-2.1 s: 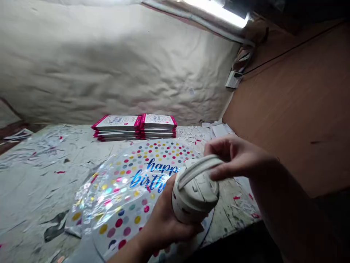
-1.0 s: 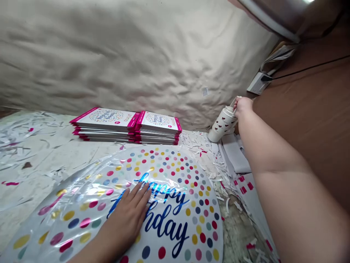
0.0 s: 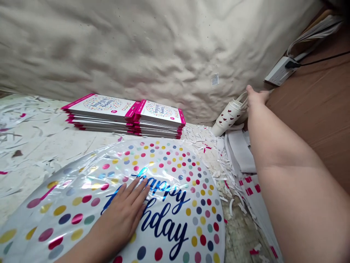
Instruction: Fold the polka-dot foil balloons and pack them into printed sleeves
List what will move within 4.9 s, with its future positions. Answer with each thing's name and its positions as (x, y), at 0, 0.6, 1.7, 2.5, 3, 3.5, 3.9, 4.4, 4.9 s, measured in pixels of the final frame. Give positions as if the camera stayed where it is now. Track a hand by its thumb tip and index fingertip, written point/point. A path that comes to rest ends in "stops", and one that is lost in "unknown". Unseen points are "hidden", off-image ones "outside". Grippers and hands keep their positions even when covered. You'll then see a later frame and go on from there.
polka-dot birthday foil balloon: (150, 208) (150, 208) (147, 217) (148, 224) (146, 200) (154, 179) (144, 175) (147, 179) (147, 176)
left hand: (144, 207)/(152, 188) (148, 221)/(156, 201) outside unknown
right hand: (248, 87)/(256, 90) outside outside outside outside/(208, 249) (213, 195)/(212, 197) (197, 176)/(198, 174) outside/(176, 235) (210, 218)/(212, 195)

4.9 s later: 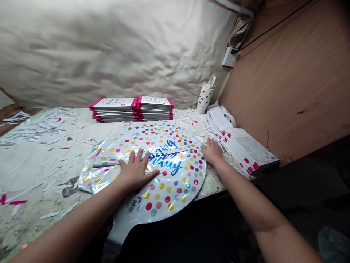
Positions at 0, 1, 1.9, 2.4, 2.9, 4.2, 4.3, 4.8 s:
polka-dot birthday foil balloon: (153, 145) (124, 147) (162, 72) (160, 167) (159, 160) (155, 153) (153, 154) (156, 154)
left hand: (159, 169)/(150, 151) (147, 177)/(146, 168) (123, 183)/(121, 167) (120, 159)/(123, 160) (150, 193)/(154, 194) (167, 202)/(171, 195) (144, 208)/(153, 203) (138, 193)/(147, 184)
right hand: (195, 149)/(196, 141) (129, 167)/(115, 156) (171, 76)/(171, 75) (166, 189)/(160, 184) (175, 160)/(171, 157) (148, 178)/(140, 170) (153, 181)/(146, 175) (163, 180)/(153, 179)

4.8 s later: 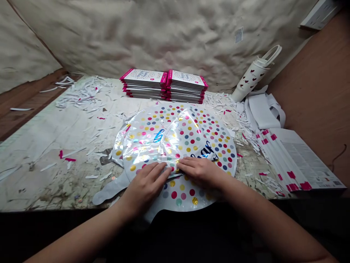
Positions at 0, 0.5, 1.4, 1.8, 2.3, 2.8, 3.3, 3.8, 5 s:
polka-dot birthday foil balloon: (183, 142) (188, 142) (187, 153) (190, 168) (189, 161) (179, 170) (170, 165) (171, 164) (198, 166)
left hand: (163, 180)/(171, 172) (168, 177)/(172, 174) (205, 193)/(209, 194) (209, 155)/(216, 145) (207, 159)/(211, 148) (179, 164)/(182, 148) (146, 160)/(152, 142) (187, 196)/(186, 172) (184, 175)/(184, 180)
right hand: (188, 171)/(177, 167) (193, 176)/(181, 162) (202, 172)/(195, 170) (219, 172)/(209, 169) (220, 159)/(220, 167) (212, 163)/(210, 166) (206, 149)/(209, 155) (191, 163)/(190, 146) (209, 173)/(205, 174)

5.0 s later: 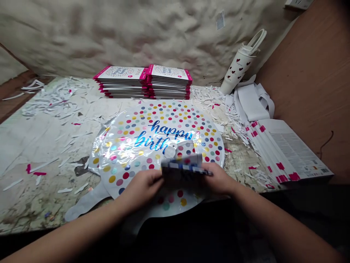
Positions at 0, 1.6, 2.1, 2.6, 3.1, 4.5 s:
polka-dot birthday foil balloon: (183, 168) (197, 198) (214, 128) (186, 137) (184, 136) (189, 145)
white and pink printed sleeve: (296, 149) (193, 145) (192, 163) (174, 202) (173, 201) (175, 211)
left hand: (167, 180)/(168, 185) (172, 183)/(182, 176) (212, 191)/(208, 165) (184, 174)/(174, 167) (187, 176)/(176, 164) (185, 174)/(183, 177)
right hand: (194, 175)/(190, 175) (207, 156)/(195, 169) (218, 131)/(220, 130) (190, 137)/(192, 136) (191, 136)/(192, 135) (186, 141)/(188, 138)

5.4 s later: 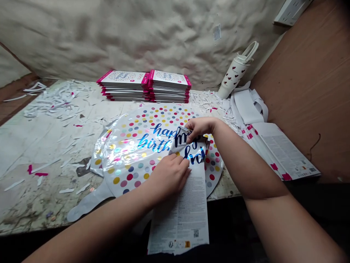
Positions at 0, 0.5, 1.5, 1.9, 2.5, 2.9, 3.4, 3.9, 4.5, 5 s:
polka-dot birthday foil balloon: (189, 148) (180, 154) (183, 128) (174, 140) (171, 135) (174, 137) hidden hidden hidden hidden
white and pink printed sleeve: (180, 205) (180, 204) (183, 125) (175, 138) (172, 136) (175, 138) (182, 173) (178, 174) (178, 181) (181, 178)
left hand: (191, 170)/(186, 173) (193, 172)/(195, 173) (163, 151)/(170, 124) (170, 161)/(152, 126) unknown
right hand: (188, 147)/(185, 142) (175, 146)/(176, 144) (200, 145)/(196, 140) (186, 158)/(186, 132) (186, 160)/(184, 135) (183, 167)/(180, 140) (188, 137)/(182, 136) (180, 143)/(170, 145) (185, 150)/(182, 146) (174, 165)/(169, 165)

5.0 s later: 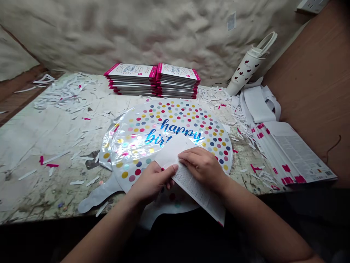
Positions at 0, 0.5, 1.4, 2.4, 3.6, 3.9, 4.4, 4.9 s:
white and pink printed sleeve: (191, 175) (194, 179) (182, 157) (177, 144) (186, 151) (210, 156) (117, 52) (132, 62)
left hand: (180, 167)/(176, 179) (184, 168)/(178, 190) (161, 171)/(170, 160) (164, 166)/(160, 163) (170, 163)/(171, 168) (176, 169)/(177, 140) (111, 75)/(116, 64) (166, 114)/(171, 111)
right hand: (185, 162)/(179, 161) (189, 164)/(183, 165) (194, 163)/(184, 157) (189, 175)/(182, 158) (189, 165)/(186, 168) (225, 158)/(226, 137) (225, 134)/(225, 126) (206, 198)/(192, 184)

